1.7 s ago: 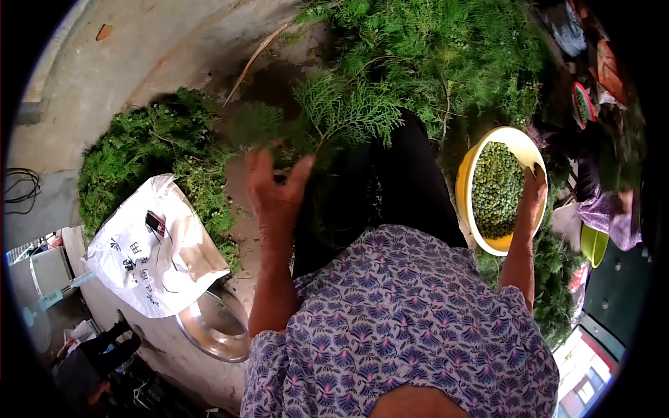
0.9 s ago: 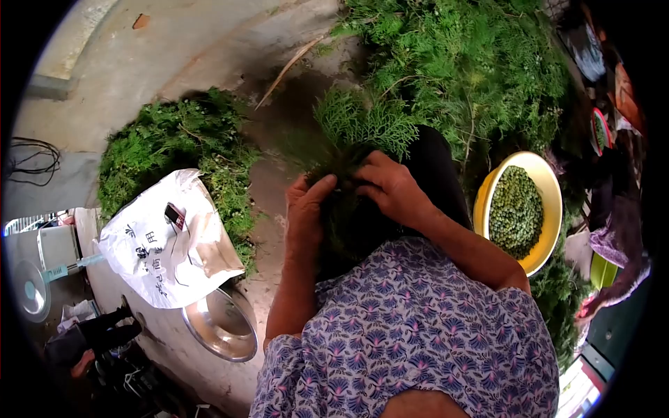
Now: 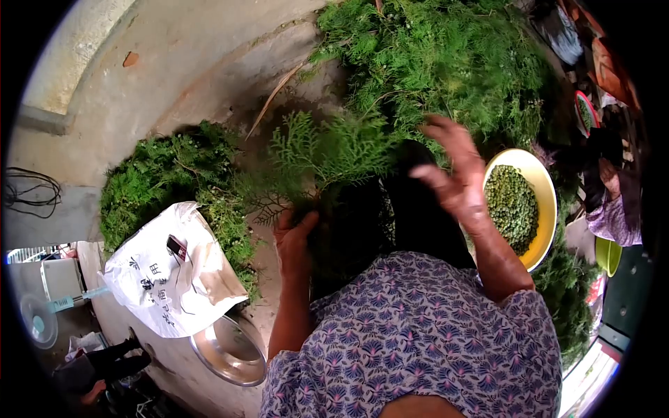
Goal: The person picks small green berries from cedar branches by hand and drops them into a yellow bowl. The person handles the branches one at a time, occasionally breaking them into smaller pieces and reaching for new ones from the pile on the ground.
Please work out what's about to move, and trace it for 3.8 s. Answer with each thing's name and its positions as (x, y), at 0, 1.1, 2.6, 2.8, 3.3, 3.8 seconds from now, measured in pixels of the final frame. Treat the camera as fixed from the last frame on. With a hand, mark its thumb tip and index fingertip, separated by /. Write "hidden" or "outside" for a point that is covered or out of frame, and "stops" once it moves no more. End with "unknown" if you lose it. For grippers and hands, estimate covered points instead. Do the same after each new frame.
cedar branch with thin forked twigs: (319, 167) (325, 152) (378, 146) (369, 146) (384, 139) (425, 136)
left hand: (313, 214)/(311, 201) (267, 147)/(280, 151) (357, 138)/(351, 134) (347, 140)/(339, 130) (303, 139)/(299, 131) (324, 156)/(328, 145)
right hand: (412, 171)/(423, 128) (403, 211)/(396, 195) (414, 198)/(406, 191) (416, 198)/(408, 191) (435, 186)/(427, 178) (441, 173)/(434, 162)

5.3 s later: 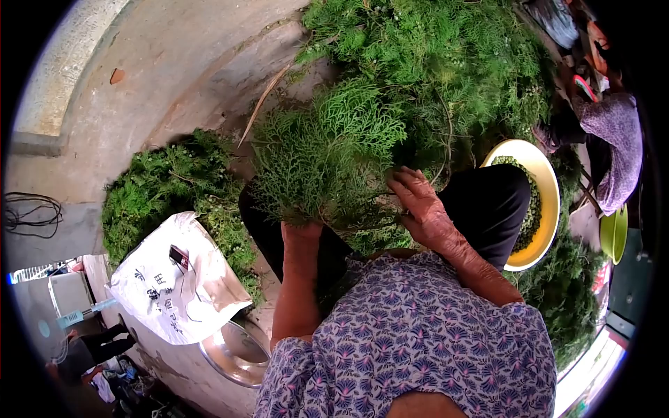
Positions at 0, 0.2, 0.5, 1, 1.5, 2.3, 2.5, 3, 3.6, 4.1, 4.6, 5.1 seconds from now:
cedar branch with thin forked twigs: (332, 162) (328, 159) (318, 166) (329, 182) (388, 162) (445, 163) (437, 165) (406, 145) (518, 164) hidden hidden hidden
left hand: (280, 191)/(294, 175) (271, 191)/(285, 174) (284, 192)/(301, 175) (355, 225)/(344, 197) (353, 188)/(362, 171) (416, 193)/(415, 171) (410, 196)/(409, 174) (398, 209)/(398, 185) (436, 118)/(444, 113) (348, 87)/(353, 92) (330, 96)/(334, 98) (268, 113)/(274, 112)
right hand: (408, 212)/(391, 179) (406, 213)/(385, 178) (401, 212)/(384, 187) (383, 194)/(365, 175) (422, 217)/(423, 180) (462, 189)/(461, 170) (460, 194)/(458, 172) (462, 218)/(500, 154) (549, 198)/(550, 179) (558, 300)/(565, 300) (505, 180)/(507, 175) (494, 228)/(495, 225)

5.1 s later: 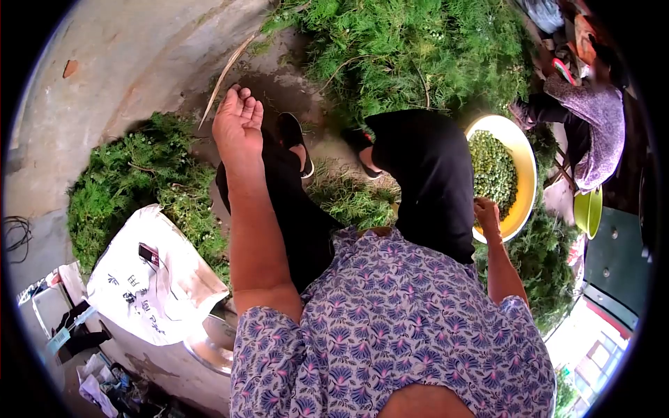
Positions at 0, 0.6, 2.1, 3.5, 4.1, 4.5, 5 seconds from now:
cedar branch with thick woody stem: (418, 71) (418, 71) (418, 71) (429, 34) (342, 54) (328, 53) (325, 45)
left hand: (230, 91)/(237, 89) (222, 101)/(228, 97) (283, 51)/(289, 51) (314, 37)/(316, 37) (258, 17)/(257, 22) (248, 26)/(248, 20) (278, 15)/(296, 10)
right hand: (474, 204)/(474, 201) (458, 195)/(459, 191) (426, 169)/(426, 167) (450, 90)/(452, 101) (431, 111)/(435, 99) (428, 100)/(427, 83) (322, 5)/outside

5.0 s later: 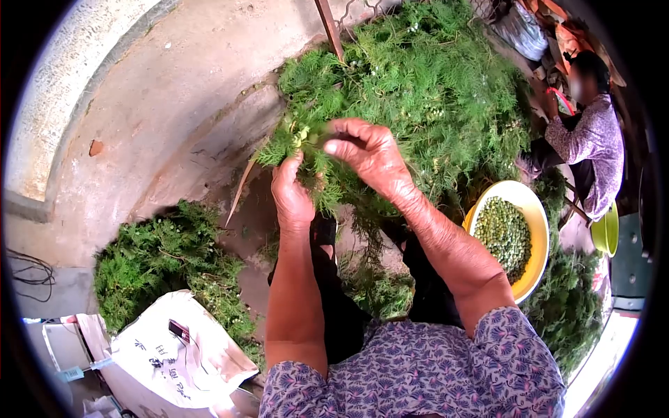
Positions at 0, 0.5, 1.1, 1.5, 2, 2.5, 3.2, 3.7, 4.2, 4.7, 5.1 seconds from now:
cedar branch with thick woody stem: (334, 172) (342, 169) (340, 170) (344, 169) (344, 169) (344, 168) (347, 174) (346, 176) (352, 175) (349, 167) (353, 172)
handful of small green berries: (300, 135) (326, 130) (345, 127) (338, 132) (341, 138) (365, 126) hidden hidden hidden hidden hidden
left hand: (289, 152)/(304, 142) (307, 146)/(321, 147) (317, 147)/(314, 137) (336, 149)/(322, 133) (338, 143)/(318, 130) (337, 146)/(322, 135) (344, 153)/(338, 145) (342, 157)/(342, 148) (345, 158)/(337, 140) (320, 147)/(309, 145) (331, 144)/(325, 137)
right hand: (327, 147)/(326, 131) (344, 132)/(341, 128) (356, 131)/(354, 121) (348, 135)/(349, 127) (346, 143)/(345, 136) (366, 126)/(363, 123) (344, 133)/(340, 137) (353, 129)/(346, 127) (348, 134)/(348, 127) (389, 97)/(384, 100) (343, 137)/(341, 132)

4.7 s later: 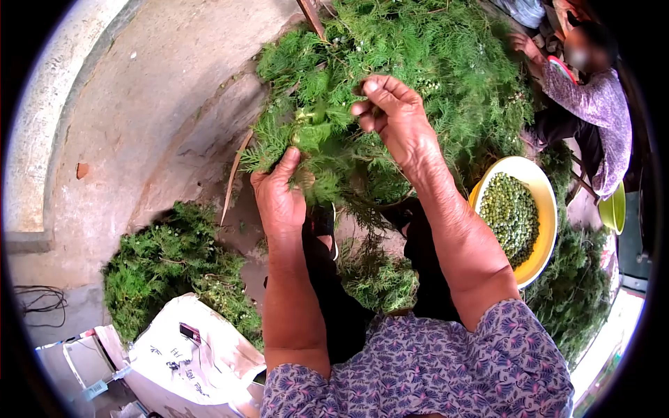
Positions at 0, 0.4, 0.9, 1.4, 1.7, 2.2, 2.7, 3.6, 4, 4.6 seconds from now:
cedar branch with thick woody stem: (329, 165) (333, 173) (324, 172) (329, 172) (331, 175) (324, 177) (327, 177) (321, 174) (318, 184) (323, 184)
handful of small green berries: hidden hidden (356, 142) (353, 141) (351, 141) (348, 140) (349, 135) (400, 132) hidden hidden
left hand: (293, 147)/(282, 146) (303, 145)/(297, 136) (281, 150)/(293, 140) (309, 146)/(315, 164) (313, 145)/(317, 142) (304, 150)/(299, 143) (308, 152)/(301, 146) (282, 150)/(282, 144) (254, 142)/(266, 151) (249, 154)/(267, 159)
right hand: (367, 80)/(362, 84) (316, 136)/(313, 130) (342, 119)/(336, 115) (334, 118)/(328, 111) (318, 138)/(320, 133) (339, 113)/(334, 114) (344, 108)/(335, 123) (388, 105)/(379, 101) (531, 176)/(531, 171) (530, 165)/(529, 156)

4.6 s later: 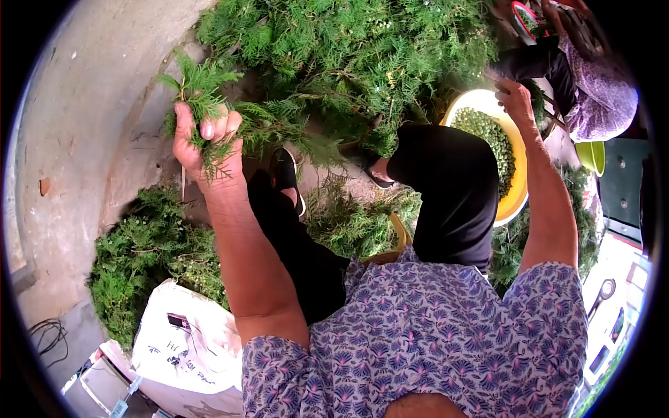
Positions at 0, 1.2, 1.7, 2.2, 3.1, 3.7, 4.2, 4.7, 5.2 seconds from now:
cedar branch with thick woody stem: (256, 120) (260, 85) (234, 87) (225, 135) (254, 148) (263, 166) (257, 190) (279, 178) (303, 168)
left hand: (174, 106)/(191, 106) (151, 115)/(172, 98) (164, 152)/(159, 149) (253, 170)/(248, 162) (153, 294)/(161, 271) (202, 228)/(203, 221) (226, 222)/(215, 208) (219, 195)/(216, 188) (201, 153)/(203, 138)
right hand: (497, 93)/(495, 84) (328, 110)/(326, 107) (316, 130)/(333, 138) (332, 185)/(348, 198) (375, 188)/(368, 189) (371, 191)/(364, 189) (367, 204)/(365, 205) (387, 200)/(391, 205) (423, 200)/(430, 205)

